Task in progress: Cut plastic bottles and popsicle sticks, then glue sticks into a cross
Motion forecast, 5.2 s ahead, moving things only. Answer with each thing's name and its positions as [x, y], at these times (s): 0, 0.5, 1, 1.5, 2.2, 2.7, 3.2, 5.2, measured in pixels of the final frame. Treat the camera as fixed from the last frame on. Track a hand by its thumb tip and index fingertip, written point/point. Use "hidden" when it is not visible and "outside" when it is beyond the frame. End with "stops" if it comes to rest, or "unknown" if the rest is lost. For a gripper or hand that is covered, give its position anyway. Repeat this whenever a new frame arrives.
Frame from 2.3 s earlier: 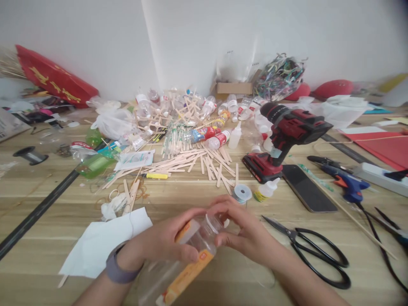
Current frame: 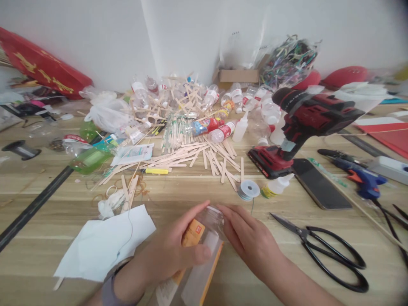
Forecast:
clear plastic bottle with orange label: [194, 258] [181, 257] [180, 230] [177, 223] [177, 219] [176, 219] [159, 184] [167, 182]
thin white plastic ring: [215, 210] [222, 201] [205, 220] [205, 220] [201, 198] [205, 206] stops
black scissors: [319, 245] [319, 245] [319, 245] [319, 245] [319, 245] [319, 245] [317, 245] [279, 245]
left hand: [211, 252]/[204, 204] [189, 238]/[207, 201] [174, 196]/[198, 200] [172, 187]/[186, 196] [169, 188]/[186, 192] [170, 187]/[182, 191] [174, 188]/[149, 170] [216, 225]/[218, 221]
right hand: [226, 219]/[213, 210] [233, 203]/[227, 209] [221, 212]/[212, 204] [207, 253]/[203, 249] [210, 202]/[205, 201] [244, 206]/[240, 199] [322, 239]/[300, 227] [258, 227]/[248, 224]

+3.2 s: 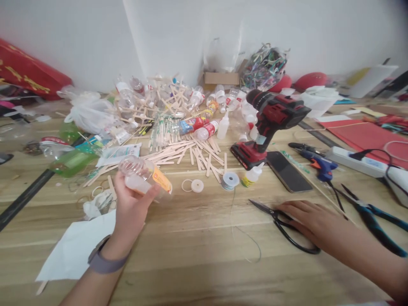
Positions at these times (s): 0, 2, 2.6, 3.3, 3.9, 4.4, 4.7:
clear plastic bottle with orange label: [145, 178] [154, 176] stops
white bottle cap: [198, 185] [205, 208] [201, 209] [187, 232] [191, 223] [187, 207] [191, 206]
black scissors: [285, 221] [248, 224] [212, 212] [214, 200] [208, 237] [221, 230] [218, 217]
left hand: [160, 181]/[135, 166] [202, 214]/[204, 210] [201, 213]/[202, 211] [196, 209]/[196, 196] [195, 224]/[193, 221] [189, 198]/[189, 211] [185, 188]/[191, 216]
right hand: [289, 216]/[274, 209] [236, 209]/[229, 209] [222, 201]/[222, 204] [219, 204]/[225, 204] [218, 218]/[213, 221] [208, 209]/[203, 210] [215, 203]/[205, 199]

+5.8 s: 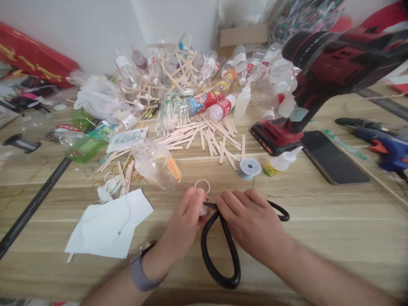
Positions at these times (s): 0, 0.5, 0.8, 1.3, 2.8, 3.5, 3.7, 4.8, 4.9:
black scissors: [228, 223] [226, 208] [225, 204] [225, 205] [226, 206] [228, 224] [229, 228] [224, 210] [222, 214]
left hand: [202, 191]/[207, 206] [198, 194]/[206, 211] [200, 193]/[208, 210] [199, 195]/[209, 206] [198, 192]/[211, 205] [198, 200]/[210, 206] [198, 202]/[210, 206] [200, 193]/[208, 208] [199, 194]/[207, 209]
right hand: [230, 206]/[221, 210] [225, 211]/[219, 218] [220, 211]/[218, 216] [216, 212]/[215, 219] [217, 212]/[209, 214] [209, 215]/[221, 234] [209, 216]/[220, 236] [223, 211]/[221, 218] [224, 210]/[221, 218]

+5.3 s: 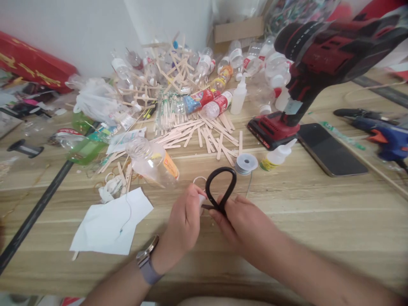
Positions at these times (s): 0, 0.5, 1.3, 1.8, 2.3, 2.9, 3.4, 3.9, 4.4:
black scissors: [221, 201] [221, 205] [221, 205] [223, 220] [228, 229] [222, 203] [226, 222] [229, 232] [227, 221]
left hand: [193, 190]/[204, 201] [195, 189]/[204, 200] [193, 195]/[205, 200] [193, 196]/[204, 200] [195, 202]/[203, 196] [193, 191]/[209, 200] [196, 203]/[209, 202] [199, 215]/[211, 202] [197, 205]/[205, 193]
right hand: [214, 210]/[215, 215] [220, 205]/[218, 216] [210, 213]/[202, 215] [205, 215]/[216, 232] [205, 211]/[217, 233] [214, 211]/[210, 213] [204, 215]/[218, 234] [205, 217]/[218, 237] [205, 215]/[221, 234]

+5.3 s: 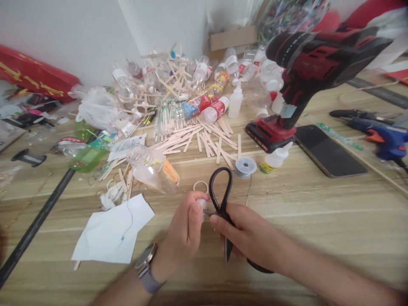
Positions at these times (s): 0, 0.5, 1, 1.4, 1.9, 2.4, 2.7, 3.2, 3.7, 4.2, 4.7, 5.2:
black scissors: [224, 215] [222, 206] [226, 220] [228, 229] [228, 219] [223, 205] [224, 211] [231, 231] [222, 205] [224, 210] [227, 221] [230, 231]
left hand: [197, 203]/[208, 201] [198, 204]/[209, 199] [201, 211]/[209, 201] [203, 220]/[212, 204] [193, 213]/[203, 194] [189, 199]/[206, 198] [198, 205]/[209, 201] [205, 216]/[214, 199] [197, 195]/[213, 202] [200, 205]/[210, 199] [203, 211]/[211, 200] [203, 214]/[211, 200]
right hand: [210, 217]/[218, 233] [213, 215]/[215, 221] [210, 218]/[223, 236] [206, 219]/[222, 240] [209, 214]/[225, 233] [216, 213]/[217, 218] [211, 217]/[225, 232] [207, 211]/[220, 233] [214, 212]/[215, 216] [212, 215]/[213, 225] [206, 218]/[225, 236] [206, 213]/[220, 233]

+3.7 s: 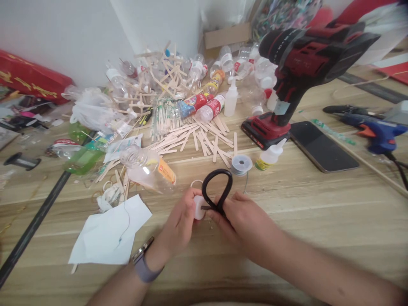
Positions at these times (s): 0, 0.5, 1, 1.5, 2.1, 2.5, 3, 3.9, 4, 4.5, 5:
white bottle cap: [199, 207] [200, 206] [200, 206] [199, 208] [194, 200] [193, 202] [195, 207] [194, 195] [196, 196] [201, 203] [199, 257]
black scissors: [219, 203] [220, 207] [223, 219] [226, 228] [224, 204] [223, 197] [219, 220] [229, 208] [234, 203] [233, 200] [235, 192]
left hand: [192, 194]/[209, 200] [196, 204]/[206, 198] [199, 210]/[207, 198] [199, 213]/[207, 198] [184, 195]/[195, 190] [182, 186]/[198, 195] [198, 190]/[202, 204] [197, 203]/[193, 189] [202, 205]/[196, 185] [207, 215]/[203, 205] [196, 265]/[202, 267]
right hand: [210, 210]/[212, 214] [208, 213]/[210, 223] [203, 217]/[221, 234] [203, 211]/[217, 231] [207, 206]/[217, 223] [212, 204]/[213, 206] [228, 205]/[216, 209] [207, 194]/[221, 214] [211, 186]/[223, 206] [210, 188]/[224, 206] [211, 182]/[222, 197]

